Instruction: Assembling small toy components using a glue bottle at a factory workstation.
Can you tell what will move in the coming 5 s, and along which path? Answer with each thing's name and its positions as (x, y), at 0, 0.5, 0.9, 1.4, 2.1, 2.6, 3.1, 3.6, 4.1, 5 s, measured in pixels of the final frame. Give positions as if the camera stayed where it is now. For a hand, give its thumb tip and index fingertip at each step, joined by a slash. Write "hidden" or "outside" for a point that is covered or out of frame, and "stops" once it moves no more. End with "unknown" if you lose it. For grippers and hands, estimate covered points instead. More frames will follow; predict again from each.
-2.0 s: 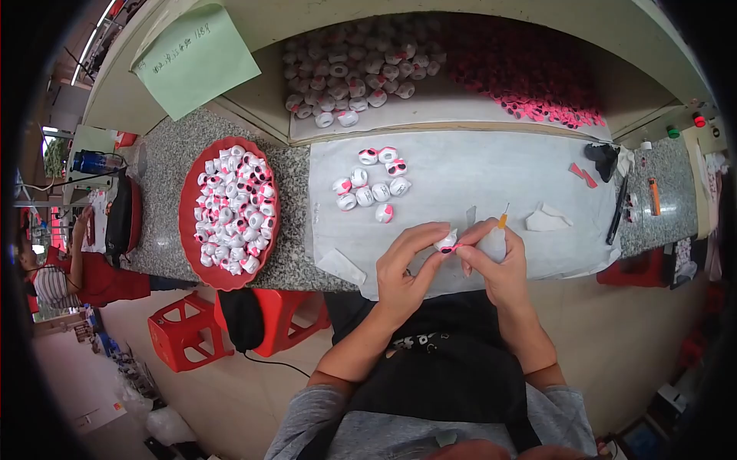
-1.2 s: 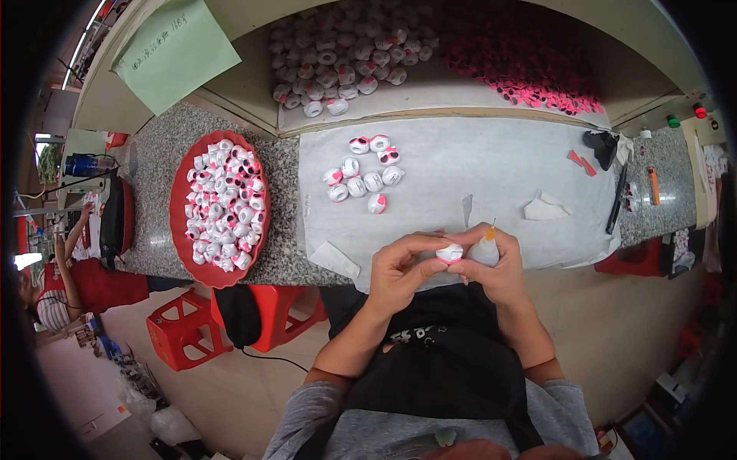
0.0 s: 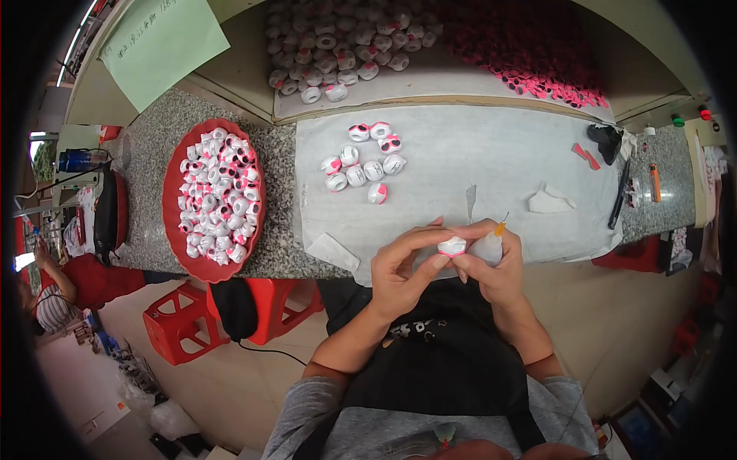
glue bottle with orange nozzle: (488, 247) (489, 245) (494, 248) (492, 249) (523, 255) (571, 256) (660, 231) (661, 241) (563, 229) (535, 281)
white toy head with pink bow: (451, 246) (452, 245) (456, 251) (436, 245) (467, 241) (520, 235) (652, 213) hidden hidden hidden
white toy head with pink bow: hidden hidden hidden hidden hidden hidden hidden hidden (397, 107) (445, 236)
pink miniature sunglasses: (451, 255) (452, 254) (458, 261) hidden hidden (544, 246) hidden hidden hidden hidden
left hand: (445, 259)/(447, 235) (445, 258)/(447, 231) (455, 266)/(457, 243) (450, 258)/(446, 234) (482, 254)/(483, 230) (549, 251)/(549, 207) (475, 188)/(483, 173) (396, 20)/(401, 4) (400, 115)/(399, 89) (445, 253)/(440, 221)
right hand: (455, 257)/(453, 232) (459, 254)/(456, 229) (462, 261)/(462, 237) (466, 263)/(461, 242) (497, 264)/(496, 241) (549, 255)/(557, 233) (652, 220)/(656, 215) (651, 231)/(662, 219) (560, 242)/(562, 215) (518, 301)/(550, 268)

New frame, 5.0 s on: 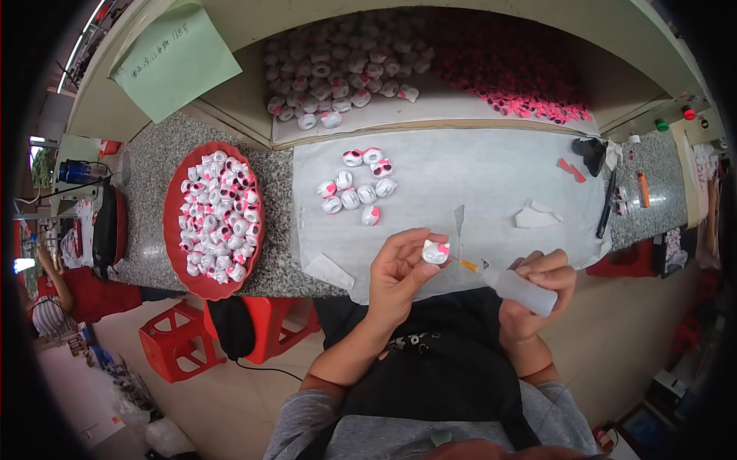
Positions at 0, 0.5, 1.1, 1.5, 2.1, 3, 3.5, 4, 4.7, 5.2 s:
glue bottle with orange nozzle: (521, 290) (521, 293) (506, 302) (504, 304) (504, 304) (505, 298) (501, 139) (491, 81) (486, 256) (499, 249)
white toy head with pink bow: (435, 252) (439, 251) (442, 255) (442, 254) (444, 258) (444, 257) (381, 233) (386, 239) (432, 248) (436, 252)
pink miniature sunglasses: hidden hidden hidden hidden hidden hidden hidden hidden (436, 268) (454, 251)
left hand: (435, 268)/(430, 238) (439, 266)/(431, 235) (442, 271)/(434, 240) (441, 270)/(435, 238) (446, 273)/(440, 243) (444, 273)/(440, 240) (386, 245)/(371, 219) (393, 253)/(380, 226) (427, 262)/(427, 239) (436, 270)/(431, 235)
right hand: (504, 309)/(536, 277) (490, 315)/(532, 283) (477, 322)/(521, 294) (474, 323)/(516, 296) (474, 323)/(515, 296) (479, 318)/(519, 292) (487, 155)/(494, 133) (480, 86)/(492, 72) (451, 266)/(452, 258) (467, 249)/(469, 244)

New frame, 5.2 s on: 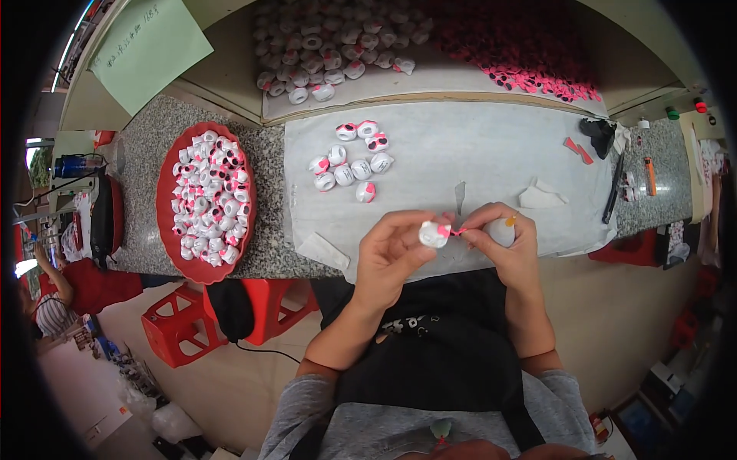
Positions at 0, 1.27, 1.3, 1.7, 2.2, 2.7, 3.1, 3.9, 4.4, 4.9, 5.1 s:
glue bottle with orange nozzle: (502, 231) (482, 243) (482, 243) (485, 243) (488, 242) (474, 248) (518, 219) (528, 241) (497, 294) stops
white toy head with pink bow: (434, 233) (445, 248) (445, 249) (447, 249) (450, 245) (436, 256) (399, 236) (331, 199) stops
white toy head with pink bow: (404, 66) (404, 66) (404, 66) (404, 66) (404, 66) (404, 66) (404, 66) (414, 224) (424, 238) stops
pink miniature sunglasses: (454, 232) (446, 258) (446, 258) (448, 258) (451, 254) hidden hidden hidden hidden hidden hidden
left hand: (434, 252)/(429, 215) (437, 261)/(439, 238) (437, 261)/(439, 239) (440, 262)/(442, 240) (442, 259)/(445, 233) (431, 275)/(432, 253) (369, 142)/(375, 117) (419, 238)/(414, 213) (429, 255)/(414, 222) (432, 257)/(418, 225) (431, 259)/(417, 228)
right hand: (468, 231)/(470, 226) (446, 263)/(448, 236) (446, 264)/(448, 238) (449, 261)/(448, 237) (455, 259)/(455, 235) (443, 268)/(440, 241) (492, 228)/(489, 195) (515, 255)/(534, 229) (462, 316)/(508, 283) (465, 317)/(508, 288) (466, 316)/(510, 289)

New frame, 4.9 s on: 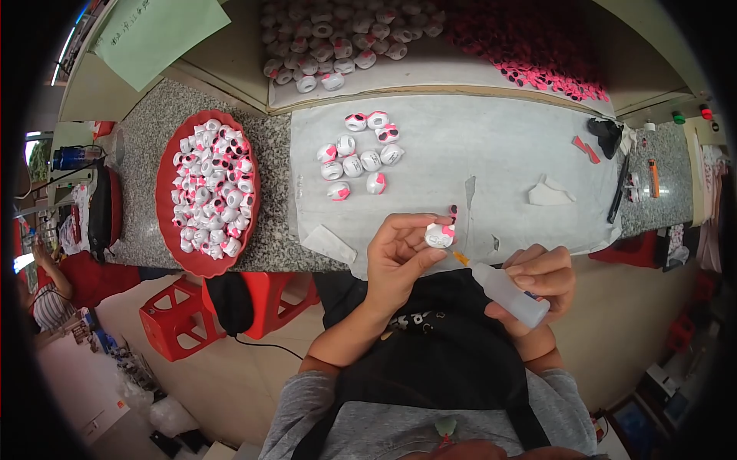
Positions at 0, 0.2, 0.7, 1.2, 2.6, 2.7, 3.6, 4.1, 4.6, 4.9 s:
glue bottle with orange nozzle: (510, 293) (512, 294) (511, 295) (508, 294) (510, 284) (514, 279) (496, 41) (508, 230) (498, 235) (490, 240)
white toy head with pink bow: (440, 235) (439, 235) (443, 238) (439, 235) (442, 232) (434, 231) (367, 207) (435, 221) (446, 235) (442, 239)
pink miniature sunglasses: hidden hidden hidden hidden hidden hidden hidden (456, 239) (447, 241) (443, 247)
left hand: (443, 252)/(428, 219) (441, 253)/(427, 222) (445, 255)/(431, 222) (442, 252)/(427, 222) (446, 252)/(437, 221) (437, 250)/(424, 219) (378, 222)/(357, 193) (439, 239)/(428, 206) (440, 247)/(440, 221) (439, 252)/(434, 231)
right hand: (477, 313)/(521, 284) (479, 313)/(523, 286) (479, 316)/(524, 288) (472, 312)/(520, 286) (476, 303)/(519, 273) (482, 296)/(526, 267) (488, 46)/(488, 31) (469, 245)/(474, 236) (462, 244)/(468, 238) (456, 255)/(464, 221)

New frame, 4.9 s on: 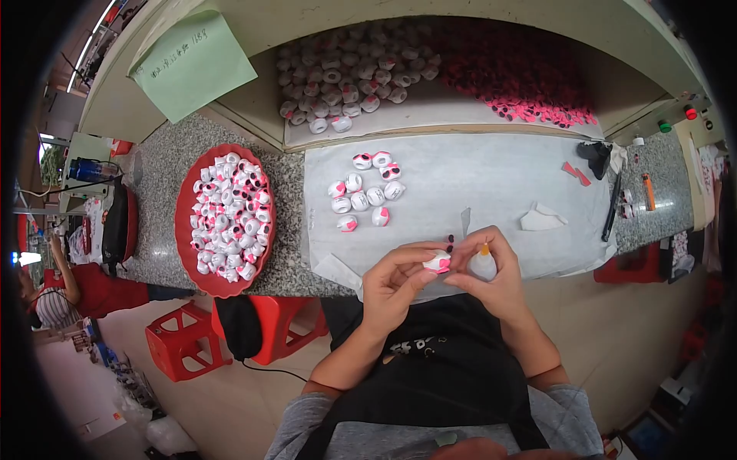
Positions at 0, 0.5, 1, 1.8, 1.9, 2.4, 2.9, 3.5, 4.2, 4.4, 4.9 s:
glue bottle with orange nozzle: (483, 263) (473, 268) (479, 272) (476, 266) (475, 270) (478, 268) (508, 245) (606, 232) (569, 225) (567, 223) (576, 242)
white toy head with pink bow: (438, 263) (441, 271) (446, 275) (442, 269) (442, 274) (445, 275) (415, 226) (408, 196) stops
dark gray rag: (594, 156) (594, 156) (594, 156) (594, 156) (594, 156) (594, 156) (594, 156) (601, 155) (581, 173) (580, 178) (604, 124)
left hand: (436, 276)/(431, 257) (433, 282)/(433, 261) (439, 285)/(439, 266) (437, 279)/(437, 256) (439, 283)/(437, 262) (442, 284)/(441, 263) (412, 237)/(416, 219) (599, 175)/(591, 166) (572, 181)/(577, 180) (571, 187)/(575, 189) (610, 128)/(613, 120)
right hand: (452, 278)/(458, 247) (443, 283)/(445, 260) (448, 286)/(454, 266) (447, 282)/(448, 262) (448, 287)/(449, 267) (451, 285)/(452, 267) (483, 257)/(481, 230) (605, 227)/(604, 212) (577, 206)/(569, 199) (575, 204)/(566, 199) (580, 227)/(569, 232)

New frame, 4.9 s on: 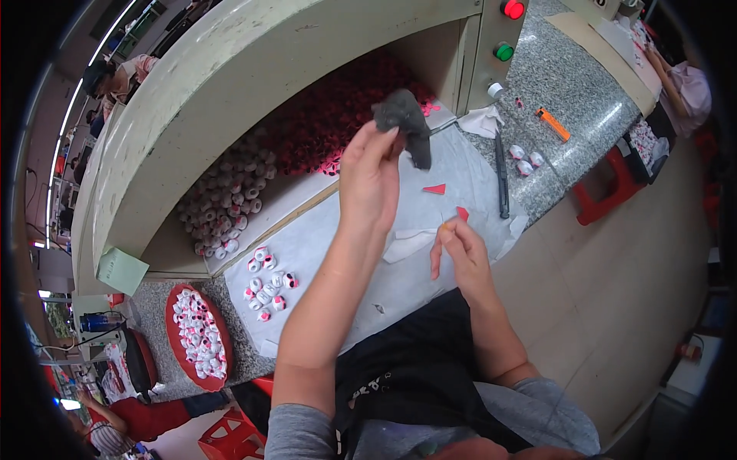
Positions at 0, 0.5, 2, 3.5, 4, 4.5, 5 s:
glue bottle with orange nozzle: (450, 247) (464, 252) (348, 311) (345, 339) (344, 342) (346, 342) hidden
dark gray rag: (405, 122) (451, 141) stops
left hand: (396, 129)/(398, 117) (392, 166)/(393, 157) (318, 323)/(303, 301) (320, 328)/(308, 304) (321, 326)/(309, 303) (325, 328)/(309, 305) (331, 327)/(315, 307)
right hand: (446, 232)/(439, 242) (454, 244)/(448, 240) (338, 326)/(355, 295) (336, 353)/(342, 330) stops

